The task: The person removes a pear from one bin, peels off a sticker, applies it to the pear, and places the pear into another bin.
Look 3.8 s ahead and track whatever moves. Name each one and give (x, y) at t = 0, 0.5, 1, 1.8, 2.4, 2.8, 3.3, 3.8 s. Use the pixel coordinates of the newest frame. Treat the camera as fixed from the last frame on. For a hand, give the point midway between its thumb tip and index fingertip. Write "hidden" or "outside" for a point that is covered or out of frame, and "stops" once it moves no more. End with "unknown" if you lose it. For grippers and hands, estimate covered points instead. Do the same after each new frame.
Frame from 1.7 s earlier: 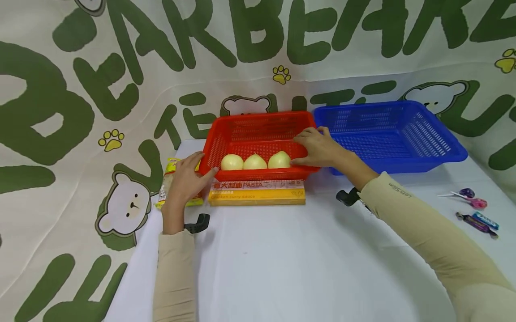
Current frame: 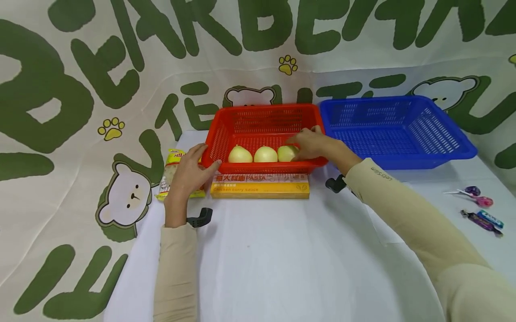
pale yellow pear: (288, 156) (286, 155) (297, 140) (317, 212) stops
white sticker with pear picture: (392, 197) (392, 197) (392, 197) (392, 197) (392, 197) (392, 197) (363, 189) (324, 196)
left hand: (206, 153) (206, 153) (207, 153) (204, 144) (371, 214) (388, 221) (362, 198) (317, 200)
right hand: (283, 151) (280, 155) (293, 142) (312, 214) (390, 205) (402, 195) (381, 203) (332, 201)

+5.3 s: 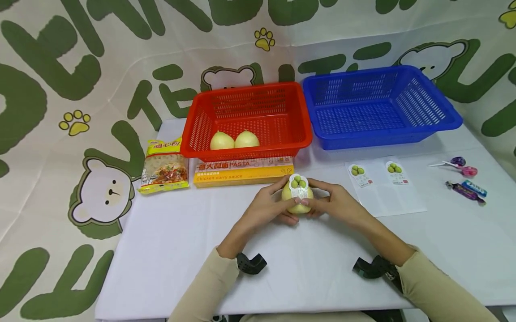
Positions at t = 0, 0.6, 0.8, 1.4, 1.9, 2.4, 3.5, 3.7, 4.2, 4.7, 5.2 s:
pale yellow pear: (298, 197) (298, 201) (301, 205) (300, 204) (324, 122) (337, 100) (326, 110) stops
white sticker with pear picture: (299, 186) (301, 196) (302, 200) (304, 198) (325, 113) (336, 91) (327, 103) stops
left hand: (293, 187) (294, 187) (295, 186) (297, 202) (321, 120) (332, 95) (310, 92) (274, 105) (204, 131) (181, 141) (181, 144)
right hand: (299, 191) (297, 190) (298, 189) (341, 160) (444, 112) (445, 118) (445, 118) (448, 118) (449, 115) (368, 112) (286, 118)

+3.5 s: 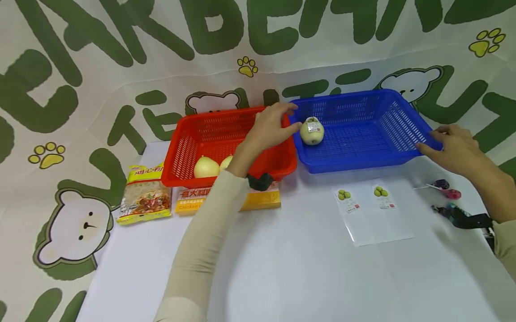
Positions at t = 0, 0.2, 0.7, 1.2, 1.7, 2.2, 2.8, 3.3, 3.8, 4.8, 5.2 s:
pale yellow pear: (228, 165) (228, 165) (228, 165) (228, 165) (228, 165) (228, 165) (229, 162) (254, 160) (277, 217) (284, 230) (284, 230)
left hand: (293, 116) (257, 130) (186, 156) (162, 167) (162, 169) (162, 169) (164, 169) (163, 169) (163, 168) (347, 231) (372, 213)
right hand: (426, 140) (429, 139) (430, 137) (351, 136) (270, 142) (233, 161) (222, 162) (250, 161) (275, 217) (347, 206) (381, 191)

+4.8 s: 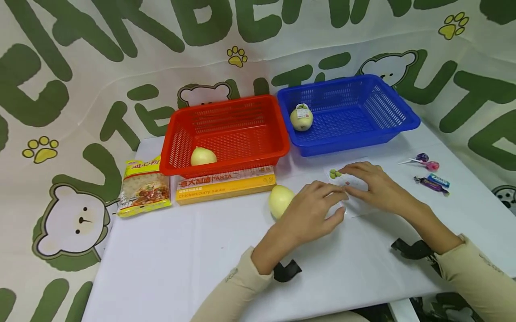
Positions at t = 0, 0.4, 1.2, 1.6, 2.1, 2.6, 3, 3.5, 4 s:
white sticker with pear picture: (370, 173) (370, 173) (368, 176) (317, 180) (286, 193) (283, 199) (284, 199) (284, 208) (284, 212)
left hand: (341, 201) (362, 188) (370, 188) (310, 181) (277, 194) (271, 201) (276, 195) (278, 204) (279, 200)
right hand: (339, 183) (369, 168) (378, 168) (326, 175) (289, 192) (286, 197) (282, 195) (283, 204) (283, 201)

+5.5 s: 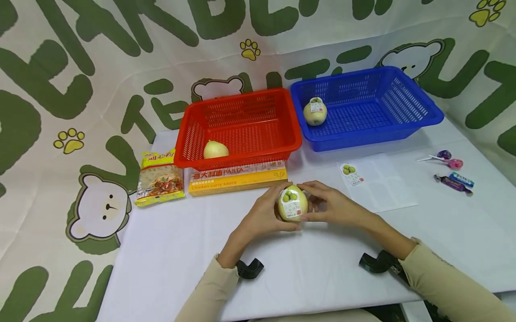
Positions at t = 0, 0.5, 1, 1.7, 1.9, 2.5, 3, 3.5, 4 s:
pale yellow pear: (293, 204) (302, 182) (334, 94) (339, 106) (340, 109) stops
white sticker with pear picture: (292, 204) (298, 179) (329, 91) (343, 102) (342, 105) stops
left hand: (292, 206) (300, 180) (331, 92) (337, 102) (336, 106) (285, 100) (173, 144) (171, 150) (172, 152)
right hand: (297, 204) (390, 132) (432, 113) (427, 117) (426, 116) (429, 114) (432, 113) (318, 112) (219, 134)

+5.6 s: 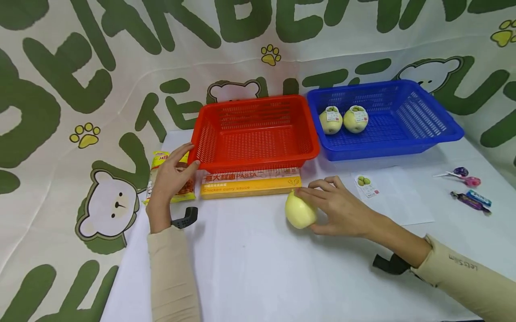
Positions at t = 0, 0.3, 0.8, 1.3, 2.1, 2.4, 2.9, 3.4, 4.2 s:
pale yellow pear: (301, 210) (303, 214) (306, 220) stops
white sticker with pear picture: (367, 185) (367, 185) (367, 185) (367, 185) (379, 178) (358, 199) (312, 202) (303, 212) (306, 216)
right hand: (299, 210) (301, 217) (353, 190) (367, 178) (385, 171) (368, 188) (321, 203) (310, 213) (304, 218)

